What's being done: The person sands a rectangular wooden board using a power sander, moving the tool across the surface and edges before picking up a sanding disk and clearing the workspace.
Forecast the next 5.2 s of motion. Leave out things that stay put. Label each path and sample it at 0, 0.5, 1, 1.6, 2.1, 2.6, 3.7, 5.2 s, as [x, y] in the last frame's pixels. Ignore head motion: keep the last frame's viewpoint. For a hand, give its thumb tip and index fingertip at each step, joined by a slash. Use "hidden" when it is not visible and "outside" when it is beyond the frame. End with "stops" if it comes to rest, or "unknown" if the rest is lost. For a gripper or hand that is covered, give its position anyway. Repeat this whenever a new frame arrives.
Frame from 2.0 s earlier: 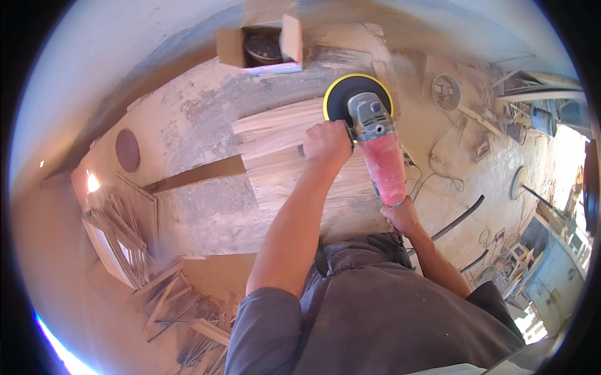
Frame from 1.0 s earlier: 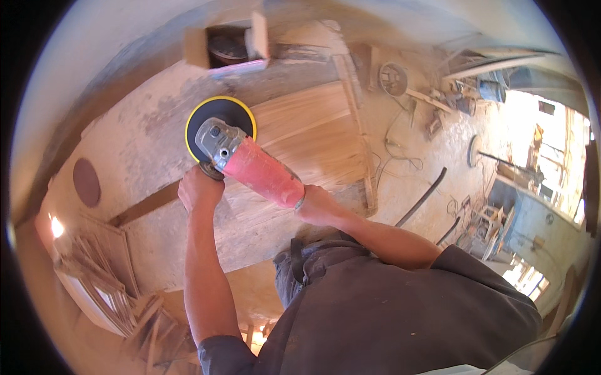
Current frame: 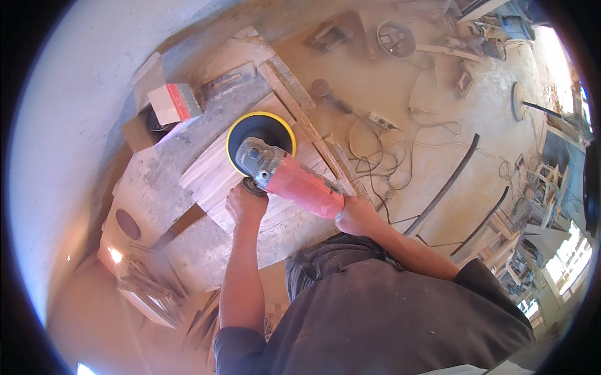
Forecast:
red and grey power sander with yellow-rimmed disc: [277, 172] [321, 149] [251, 202] [262, 225] [353, 196] [290, 220] [327, 206] [278, 229]
left hand: [261, 191]/[256, 185] [286, 166]/[282, 164] [230, 222]/[230, 221] [249, 241]/[245, 239] [319, 210]/[318, 206] [266, 239]/[263, 236] [304, 220]/[299, 217] [265, 246]/[260, 242]
right hand: [341, 215]/[338, 205] [362, 211]/[366, 207] [307, 237]/[309, 229] [318, 252]/[318, 244] [379, 247]/[383, 242] [336, 256]/[339, 245] [364, 251]/[363, 240] [333, 260]/[333, 252]

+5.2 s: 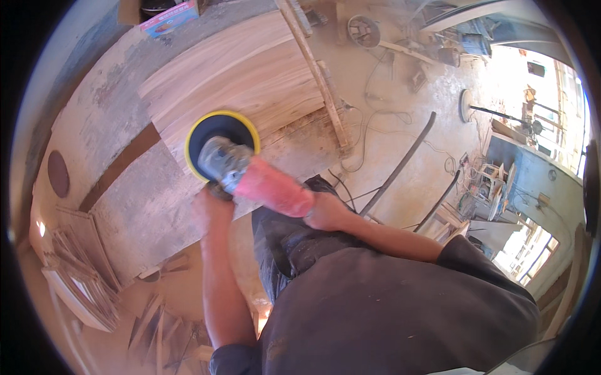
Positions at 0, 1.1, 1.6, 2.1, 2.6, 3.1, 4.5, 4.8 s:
red and grey power sander with yellow-rimmed disc: [242, 172] [318, 96] [283, 46] [294, 49] [263, 63] [184, 103] [315, 68] [252, 88]
left hand: [224, 194]/[216, 191] [291, 101]/[282, 101] [249, 58]/[237, 56] [259, 53]/[249, 52] [225, 75]/[218, 75] [159, 128]/[154, 128] [275, 65]/[269, 64] [213, 102]/[209, 102]
right hand: [309, 213]/[306, 206] [351, 165]/[346, 155] [327, 118]/[326, 120] [323, 123]/[321, 123] [305, 136]/[304, 131] [252, 154]/[253, 150] [323, 149]/[328, 151] [298, 158]/[297, 152]

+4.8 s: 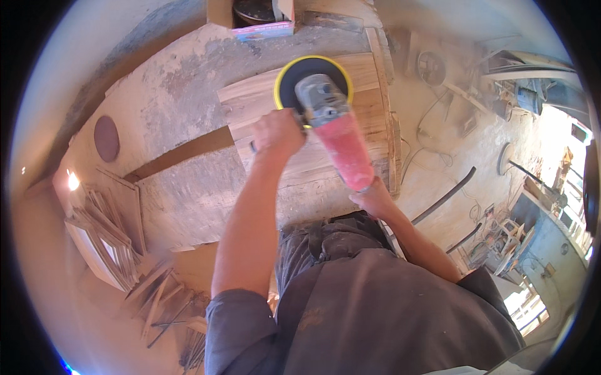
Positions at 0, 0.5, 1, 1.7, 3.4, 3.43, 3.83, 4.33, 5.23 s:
red and grey power sander with yellow-rimmed disc: [331, 122] [326, 156] [287, 172] [297, 188] [382, 168] [385, 165] [378, 84] [252, 115] [303, 173]
left hand: [294, 127]/[288, 124] [291, 172]/[287, 166] [266, 192]/[259, 191] [281, 207]/[276, 205] [364, 168]/[355, 164] [365, 164]/[356, 160] [344, 85]/[336, 79] [232, 136]/[224, 131] [279, 188]/[274, 179]
right hand: [353, 194]/[354, 188] [354, 217]/[356, 211] [341, 217]/[343, 209] [357, 223]/[354, 215] [389, 227]/[388, 219] [389, 224]/[388, 216] [387, 162]/[389, 163] [323, 170]/[321, 166] [347, 229]/[344, 221]

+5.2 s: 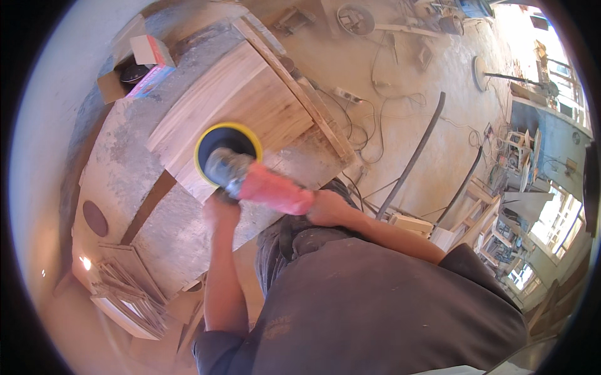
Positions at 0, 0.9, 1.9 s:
red and grey power sander with yellow-rimmed disc: [247, 177] [269, 117] [222, 102]
left hand: [234, 200]/[228, 194] [248, 138]/[239, 138] [198, 127]/[192, 124]
right hand: [310, 212]/[306, 205] [325, 176]/[321, 167] [281, 158]/[287, 155]

